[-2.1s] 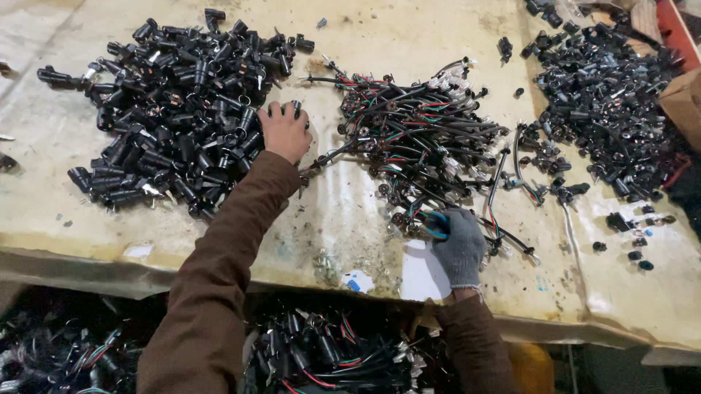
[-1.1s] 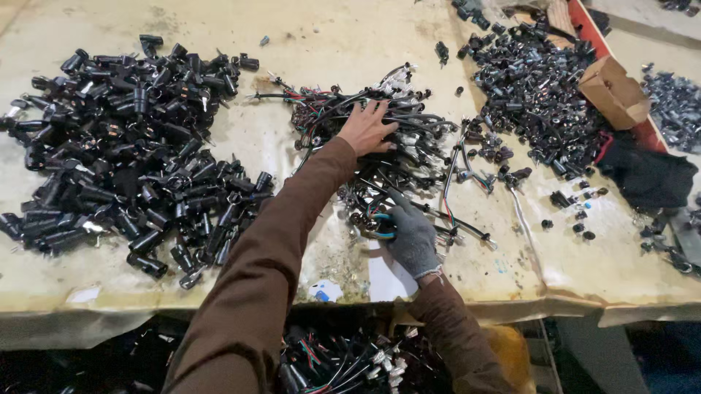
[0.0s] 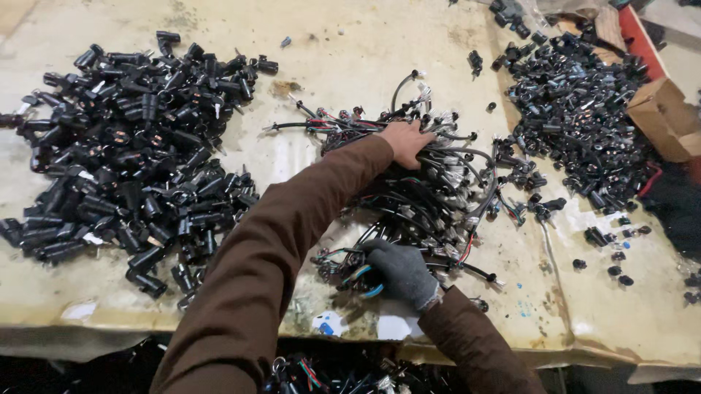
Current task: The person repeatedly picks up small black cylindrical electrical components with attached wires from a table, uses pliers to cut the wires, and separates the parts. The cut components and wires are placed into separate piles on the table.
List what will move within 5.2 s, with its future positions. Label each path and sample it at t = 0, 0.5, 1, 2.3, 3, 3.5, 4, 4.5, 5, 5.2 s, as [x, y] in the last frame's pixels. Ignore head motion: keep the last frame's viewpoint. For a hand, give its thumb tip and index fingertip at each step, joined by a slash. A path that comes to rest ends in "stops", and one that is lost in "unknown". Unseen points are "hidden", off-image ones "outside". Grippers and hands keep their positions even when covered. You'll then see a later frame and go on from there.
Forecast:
blue-handled pliers: [365, 281] [378, 247] [340, 181] [316, 288] outside outside outside outside [382, 308] [331, 277]
pile of black wire harnesses: [411, 181] [371, 204] stops
black cylindrical lock switch: hidden hidden hidden [262, 274] outside outside outside outside outside hidden
black wire harness: hidden hidden hidden [308, 312] [313, 318] [312, 346] [316, 378] [311, 370] outside outside
left hand: [415, 167]/[435, 136] [268, 254]/[263, 203] [249, 268]/[232, 237] [259, 291]/[276, 266] outside outside outside outside outside outside
right hand: [368, 274]/[367, 261] [367, 256]/[374, 239] [326, 183]/[345, 182] [308, 303]/[323, 288] outside outside outside outside [345, 298]/[352, 302] [344, 276]/[332, 261]

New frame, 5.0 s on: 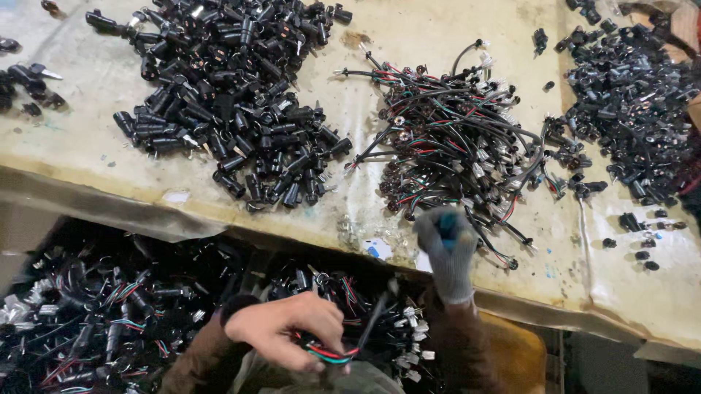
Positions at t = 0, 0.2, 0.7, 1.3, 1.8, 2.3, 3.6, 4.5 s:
blue-handled pliers: [449, 229] [394, 210] [393, 213] [583, 124] [375, 229] [371, 239] [482, 317] [454, 303]
black cylindrical lock switch: hidden hidden hidden [335, 147] [343, 177] [348, 249] [375, 342] [374, 336]
left hand: [314, 373]/[335, 367] [316, 363]/[336, 337] [339, 160]/[345, 132] [336, 161]/[334, 135] [356, 195]/[349, 170] [360, 258]/[361, 245] [385, 357]/[392, 328] [389, 349]/[383, 330]
right hand: [416, 217]/[422, 222] [406, 210]/[398, 195] [401, 217]/[395, 204] [579, 122]/[571, 108] [367, 241]/[366, 226] [364, 247]/[375, 228] [466, 324]/[435, 327] [451, 302]/[428, 316]

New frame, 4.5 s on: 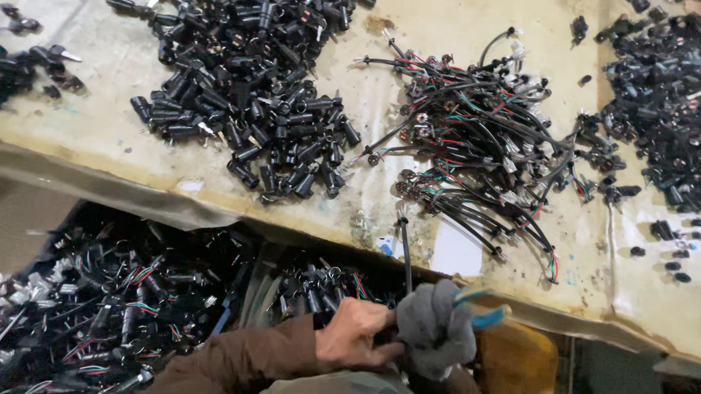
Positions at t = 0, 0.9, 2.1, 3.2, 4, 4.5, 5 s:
blue-handled pliers: [473, 309] [585, 217] [406, 296] [495, 258] [610, 193] [458, 236] [470, 245]
black cylindrical lock switch: hidden hidden [370, 292] [353, 327] hidden hidden hidden
black wire harness: hidden hidden [384, 214] [396, 287] hidden hidden hidden
left hand: [400, 347]/[396, 327] [347, 204]/[368, 188] [383, 315]/[381, 296] [367, 342]/[379, 326] [361, 222]/[361, 200] [351, 172]/[343, 154] [354, 175]/[347, 157]
right hand: [471, 308]/[444, 319] [540, 194]/[533, 195] [396, 303]/[391, 283] [476, 243]/[467, 250] [585, 170]/[575, 183] [437, 242]/[453, 228] [455, 242]/[483, 247]

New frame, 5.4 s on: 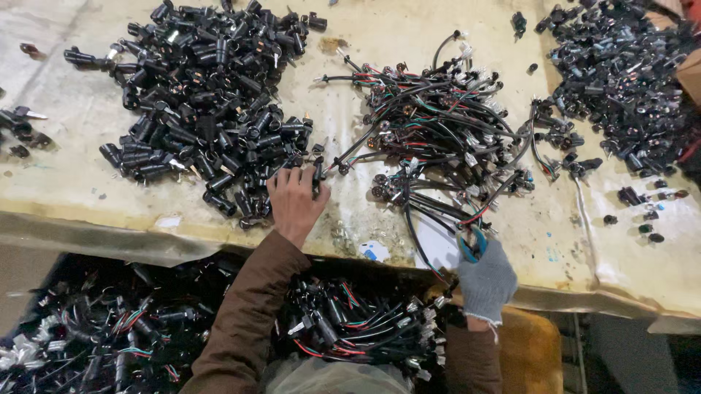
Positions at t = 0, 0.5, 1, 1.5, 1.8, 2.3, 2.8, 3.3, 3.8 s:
blue-handled pliers: [471, 244] [443, 189] [443, 235] [405, 208] [477, 191] [429, 213] [371, 229] [367, 219] [379, 298]
black cylindrical lock switch: [318, 175] [308, 168] [301, 173] [338, 263] [303, 293] [285, 292] [306, 291] [339, 296] [348, 304]
black wire harness: hidden hidden hidden hidden hidden [411, 200] [421, 185] [426, 178] [352, 235]
left hand: [322, 184]/[311, 169] [311, 168]/[302, 157] [318, 171]/[297, 162] [338, 265]/[337, 250] [315, 300]/[309, 282] [266, 286]/[296, 293] [320, 298]/[319, 287] [350, 307]/[355, 289] [359, 322]/[365, 301]
right hand: [460, 250]/[482, 250] [429, 185]/[424, 186] [445, 246]/[454, 239] [413, 209]/[411, 196] [464, 169]/[478, 171] [408, 208]/[422, 198] [366, 241]/[371, 215] [363, 233]/[372, 219] [366, 305]/[372, 288]

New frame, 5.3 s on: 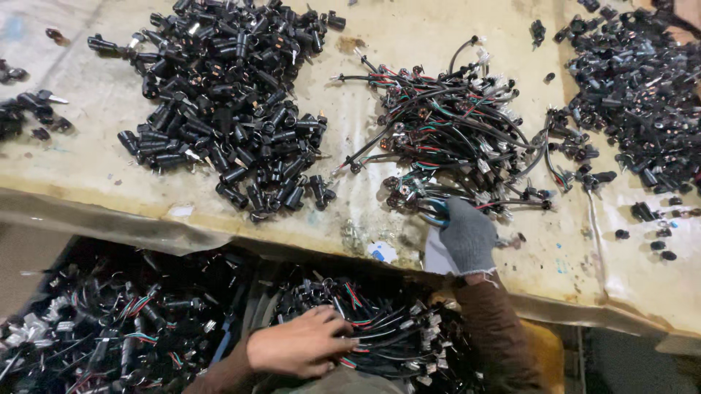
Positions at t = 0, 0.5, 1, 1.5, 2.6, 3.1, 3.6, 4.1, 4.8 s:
blue-handled pliers: [433, 212] [618, 221] [529, 238] [586, 391] [589, 160] [382, 226] [390, 222] [397, 285] [449, 296]
black cylindrical lock switch: [320, 192] [329, 189] [326, 185] [318, 179] [312, 181] [321, 242] [350, 276] [358, 288] [376, 317]
black wire harness: hidden hidden hidden hidden hidden hidden hidden [331, 265] [368, 272]
left hand: [332, 369]/[359, 345] [335, 189]/[323, 172] [330, 187]/[325, 172] [325, 186]/[314, 165] [323, 184]/[309, 169] [341, 238]/[320, 228] [372, 291]/[372, 277] [366, 307]/[359, 286] [383, 332]/[380, 305]
right hand: [441, 212]/[445, 201] [599, 190]/[594, 202] [529, 214]/[519, 216] [540, 302]/[526, 304] [583, 146]/[569, 144] [387, 235]/[383, 211] [378, 233]/[388, 222] [362, 284]/[371, 274] [436, 296]/[420, 309]

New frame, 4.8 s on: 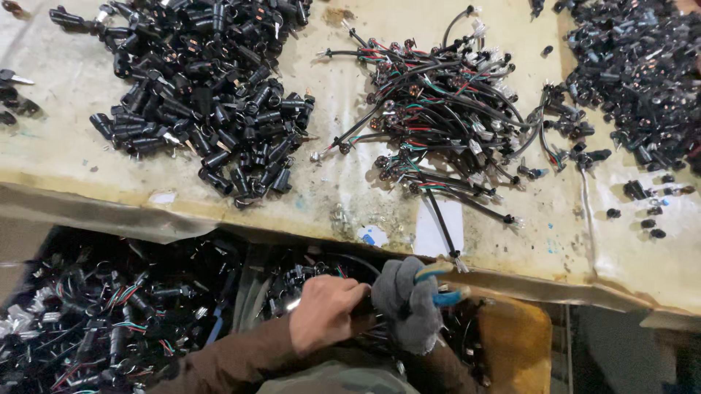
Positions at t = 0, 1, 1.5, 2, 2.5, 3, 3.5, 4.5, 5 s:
blue-handled pliers: [438, 286] [414, 207] [378, 222] [416, 251] [405, 310] [423, 298] [446, 325] [379, 207] [373, 211]
black cylindrical lock switch: hidden hidden [301, 172] [336, 249] [357, 300] [350, 293] [360, 347] hidden hidden
black wire harness: hidden hidden hidden hidden [398, 232] [382, 237] [378, 271] hidden hidden
black cylindrical lock switch: hidden hidden hidden [287, 188] [287, 188] [287, 188] [287, 188] [296, 184] [335, 241]
left hand: [372, 320]/[369, 294] [319, 244]/[320, 218] [313, 185]/[300, 167] [327, 238]/[345, 245] [367, 316]/[373, 296] [362, 307]/[355, 291] [377, 363]/[382, 335] [297, 194]/[303, 174] [328, 232]/[350, 238]
right hand: [424, 286]/[409, 298] [396, 199]/[412, 189] [384, 231]/[386, 212] [387, 237]/[396, 231] [383, 310]/[383, 295] [380, 302]/[387, 284] [418, 324]/[401, 329] [366, 212]/[385, 203] [372, 226]/[378, 204]

